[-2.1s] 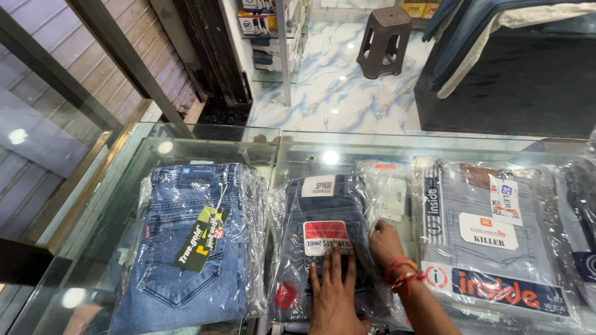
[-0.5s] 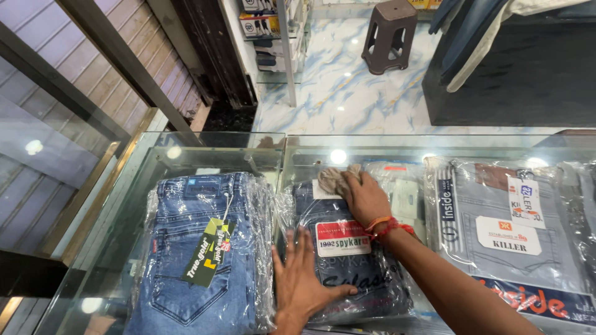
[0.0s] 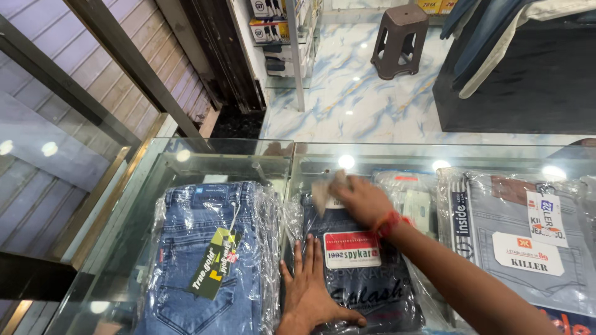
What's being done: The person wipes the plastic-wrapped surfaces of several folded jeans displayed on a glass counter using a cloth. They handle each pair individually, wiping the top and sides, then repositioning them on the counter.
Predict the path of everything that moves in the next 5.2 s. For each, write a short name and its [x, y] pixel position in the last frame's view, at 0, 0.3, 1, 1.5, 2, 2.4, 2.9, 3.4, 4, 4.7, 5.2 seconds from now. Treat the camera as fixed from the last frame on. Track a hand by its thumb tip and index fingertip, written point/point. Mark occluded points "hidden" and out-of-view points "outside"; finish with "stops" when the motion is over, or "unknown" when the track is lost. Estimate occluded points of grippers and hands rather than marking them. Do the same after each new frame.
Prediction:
dark Spykar jeans in clear plastic bag: [356, 263] [356, 263] [356, 263] [356, 263] [356, 263] [356, 263] [356, 263] [356, 263] [343, 270] [374, 273] [380, 268]
beige and olive wiping cloth: [331, 192] [339, 267] [357, 212] [340, 256] [356, 273] [351, 181] [344, 165] [341, 164] [351, 231] [441, 203] [360, 245]
left hand: [362, 325]/[313, 242] [361, 322]/[320, 240] [363, 313]/[300, 249] [364, 309]/[313, 234] [361, 313]/[317, 242] [364, 320]/[308, 237] [364, 316]/[307, 235] [358, 307]/[304, 237] [335, 272]/[317, 249] [426, 272]/[417, 251] [370, 303]/[361, 270]
right hand: [341, 205]/[330, 190] [335, 273]/[314, 262] [318, 222]/[301, 214] [348, 272]/[329, 259] [349, 298]/[333, 274] [362, 210]/[356, 192] [354, 181]/[349, 166] [349, 194]/[337, 178] [324, 251]/[341, 236] [401, 233]/[418, 212] [362, 281]/[351, 253]

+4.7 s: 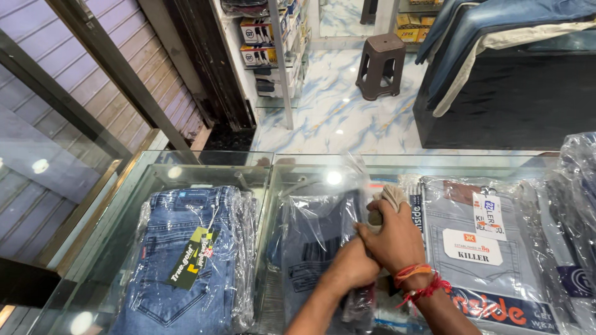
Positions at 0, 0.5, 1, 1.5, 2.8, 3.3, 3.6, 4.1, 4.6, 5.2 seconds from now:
dark Spykar jeans in clear plastic bag: [328, 259] [341, 261] [339, 254] [339, 254] [339, 254] [339, 254] [339, 254] [339, 254] [333, 257] [302, 238]
beige and olive wiping cloth: [389, 200] [323, 240] [317, 199] [323, 237] [337, 211] [316, 235] [329, 181] [347, 181] [344, 230] [326, 220]
left hand: [381, 263]/[376, 247] [339, 300]/[331, 269] [346, 315]/[291, 270] [350, 310]/[296, 264] [352, 312]/[296, 262] [352, 311]/[296, 257] [350, 307]/[291, 255] [348, 302]/[291, 254] [323, 260]/[286, 244] [325, 252]/[301, 222]
right hand: [357, 227]/[372, 210] [324, 272]/[315, 247] [332, 208]/[319, 199] [319, 265]/[303, 249] [344, 226]/[332, 206] [323, 244]/[307, 239] [336, 193]/[326, 183] [356, 188]/[347, 175] [310, 236]/[327, 225] [301, 223]/[315, 232]

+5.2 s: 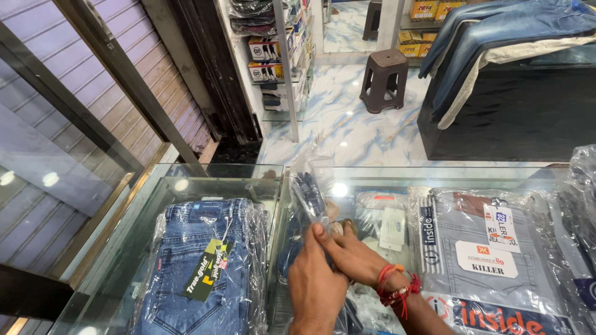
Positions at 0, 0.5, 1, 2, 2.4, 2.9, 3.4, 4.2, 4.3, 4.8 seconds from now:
dark Spykar jeans in clear plastic bag: [321, 247] [351, 248] [372, 257] [364, 266] [366, 274] [375, 283] [375, 283] [350, 289] [348, 285] [301, 308]
beige and olive wiping cloth: [341, 229] hidden hidden hidden hidden hidden hidden [371, 224] stops
left hand: [341, 260]/[317, 230] [380, 286]/[352, 241] [371, 249]/[356, 239] [302, 256]/[285, 220] [296, 252]/[280, 239] [277, 265]/[271, 252] [276, 253]/[281, 256] [269, 248]/[283, 252] [274, 251]/[290, 259] [247, 235]/[220, 232]
right hand: [318, 232]/[329, 241] [326, 243]/[354, 238] [370, 230]/[371, 235] [430, 212]/[408, 197] [433, 221]/[418, 211] [458, 209]/[429, 205] [437, 206]/[439, 187] [399, 274]/[404, 249] [397, 265]/[405, 239] [349, 223]/[368, 209]

